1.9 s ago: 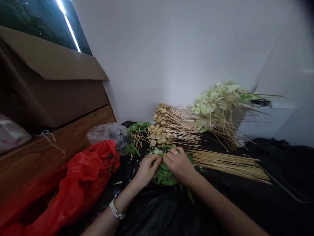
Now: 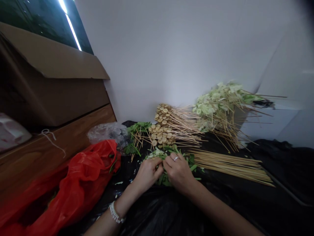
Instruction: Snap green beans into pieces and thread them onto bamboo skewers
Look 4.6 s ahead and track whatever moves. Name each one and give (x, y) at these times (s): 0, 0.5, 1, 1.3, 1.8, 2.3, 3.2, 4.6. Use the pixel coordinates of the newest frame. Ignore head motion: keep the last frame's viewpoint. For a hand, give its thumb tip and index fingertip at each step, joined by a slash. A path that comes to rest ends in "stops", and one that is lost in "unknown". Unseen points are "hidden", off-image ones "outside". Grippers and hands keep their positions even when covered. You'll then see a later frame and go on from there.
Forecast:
green bean: hidden hidden hidden hidden hidden (175, 152) (165, 157) (172, 155)
handful of green bean pieces: hidden hidden hidden hidden (157, 168) (151, 165) (153, 161) (154, 165)
left hand: (161, 165)/(162, 171) (157, 152)/(157, 162) (165, 162)/(162, 170) (162, 156)/(163, 164) (162, 157)/(166, 165) (156, 153)/(154, 160) (165, 161)/(166, 161) (166, 164)/(168, 165)
right hand: (165, 163)/(165, 166) (170, 150)/(173, 150) (167, 162)/(167, 165) (168, 157)/(167, 164) (178, 146)/(175, 147) (174, 153)/(176, 157) (168, 161)/(165, 161) (181, 145)/(184, 133)

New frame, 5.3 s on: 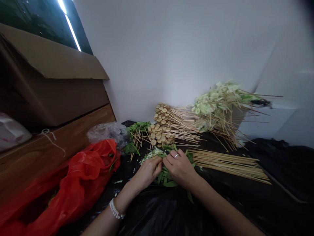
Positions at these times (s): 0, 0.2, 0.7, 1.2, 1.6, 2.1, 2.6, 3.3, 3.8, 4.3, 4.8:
green bean: (163, 159) (163, 161) (162, 159) (182, 149) (173, 158) (169, 154) (165, 159) (160, 168) hidden hidden hidden
long curved green bean: (171, 184) (171, 184) (171, 184) (171, 184) (171, 184) (171, 184) (171, 184) (171, 184) (174, 180) (166, 155) (163, 164)
handful of green bean pieces: hidden hidden hidden (147, 158) (157, 169) (142, 159) (154, 163) (156, 172) (146, 164) (151, 160) (157, 166)
left hand: (164, 164)/(164, 169) (163, 164)/(164, 169) (163, 161)/(160, 169) (158, 154)/(155, 163) (169, 170)/(167, 175) (148, 147)/(146, 154) (166, 162)/(163, 167) (162, 157)/(164, 162) (152, 153)/(153, 152) (162, 156)/(162, 158) (164, 165)/(166, 168)
right hand: (166, 162)/(166, 163) (165, 163)/(166, 165) (164, 163)/(164, 165) (186, 140)/(184, 141) (177, 143)/(177, 147) (177, 144)/(177, 149) (166, 154)/(168, 157) (166, 160)/(163, 159) (179, 184)/(177, 181) (173, 155)/(175, 162) (168, 165)/(171, 171)

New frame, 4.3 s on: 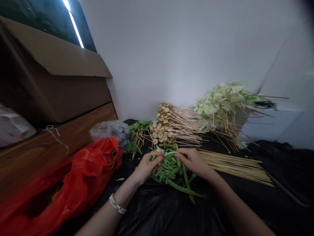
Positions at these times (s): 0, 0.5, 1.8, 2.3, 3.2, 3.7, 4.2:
long curved green bean: (170, 154) (167, 163) (179, 162) (177, 153) (176, 161) (169, 160) (169, 154)
handful of green bean pieces: (153, 159) (159, 165) (157, 165) (157, 162) (157, 166) (159, 165) (152, 159)
left hand: (164, 155)/(165, 157) (167, 164)/(168, 168) (170, 167)/(170, 174) (165, 160)/(167, 166) (160, 165)/(162, 166) (170, 165)/(168, 170) (159, 150)/(157, 157)
right hand: (175, 154)/(177, 161) (170, 165)/(173, 170) (188, 142)/(186, 148) (178, 145)/(179, 144) (171, 153)/(171, 156) (169, 155)/(167, 160) (170, 152)/(171, 154)

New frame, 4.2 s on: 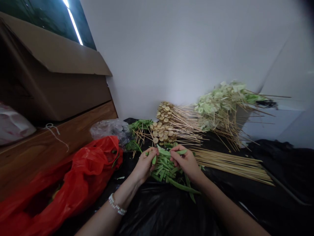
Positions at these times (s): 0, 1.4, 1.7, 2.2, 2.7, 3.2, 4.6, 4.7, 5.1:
long curved green bean: (170, 153) (164, 155) (167, 158) (170, 159) (165, 155) hidden hidden hidden hidden
green bean: hidden hidden hidden hidden hidden (179, 149) (166, 156) (165, 158) (164, 156)
handful of green bean pieces: (153, 158) (159, 169) (159, 172) (159, 171) (154, 158) (150, 161) (160, 165) (160, 165) (157, 169)
left hand: (160, 149)/(158, 155) (168, 162)/(166, 166) (167, 168)/(170, 170) (170, 162)/(168, 171) (164, 156)/(163, 154) (153, 150)/(155, 149) (164, 164)/(168, 163) (164, 164)/(167, 164) (164, 160)/(164, 161)
right hand: (170, 151)/(172, 153) (176, 150)/(177, 155) (176, 147)/(175, 144) (170, 155)/(173, 156) (168, 155)/(169, 158) (182, 151)/(183, 154) (168, 161)/(169, 163) (167, 161)/(169, 164) (167, 161)/(165, 164)

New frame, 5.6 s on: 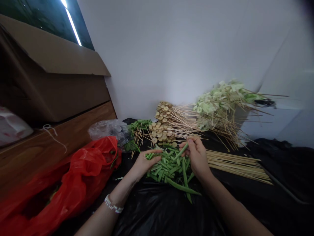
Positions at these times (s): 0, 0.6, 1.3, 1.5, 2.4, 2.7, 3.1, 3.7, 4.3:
green bean: (182, 151) (164, 154) (162, 161) (166, 153) (163, 158) (164, 155) (161, 161) hidden hidden
green bean: hidden hidden hidden hidden hidden hidden hidden (182, 153) (166, 153)
handful of green bean pieces: (151, 156) (154, 160) (156, 165) (152, 160) (156, 163) (150, 156) (151, 157) (149, 162) (149, 156)
left hand: (163, 158)/(162, 153) (164, 158)/(166, 161) (160, 164)/(163, 166) (160, 162)/(164, 168) (166, 163)/(164, 166) (160, 152)/(159, 158) (162, 153)/(161, 157) (154, 150)/(156, 150) (162, 154)/(161, 152)
right hand: (189, 138)/(188, 140) (168, 157)/(165, 153) (166, 163)/(165, 166) (173, 154)/(167, 154) (166, 161)/(165, 162) (169, 156)/(165, 157) (168, 157)/(166, 146) (184, 153)/(184, 155) (172, 157)/(170, 158)

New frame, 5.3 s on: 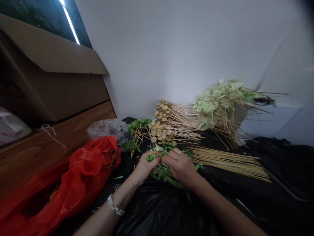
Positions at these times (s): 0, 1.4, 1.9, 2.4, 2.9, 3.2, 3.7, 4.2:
green bean: (161, 155) (163, 159) (175, 153) (168, 158) (165, 151) hidden hidden hidden
green bean: hidden hidden hidden hidden hidden hidden (173, 149) (165, 152)
handful of green bean pieces: (151, 158) (154, 162) (156, 179) (154, 161) (149, 153) (148, 156) (148, 161) (149, 156)
left hand: (162, 160)/(162, 160) (161, 164)/(164, 166) (165, 195)/(171, 189) (168, 163)/(165, 165) (158, 151)/(156, 151) (157, 150)/(155, 153) (153, 150)/(153, 148) (161, 153)/(160, 153)
right hand: (166, 160)/(164, 164) (165, 163)/(165, 166) (178, 143)/(177, 144) (168, 151)/(172, 151) (170, 150)/(173, 150) (175, 147)/(177, 148) (182, 155)/(176, 157) (176, 154)/(170, 153)

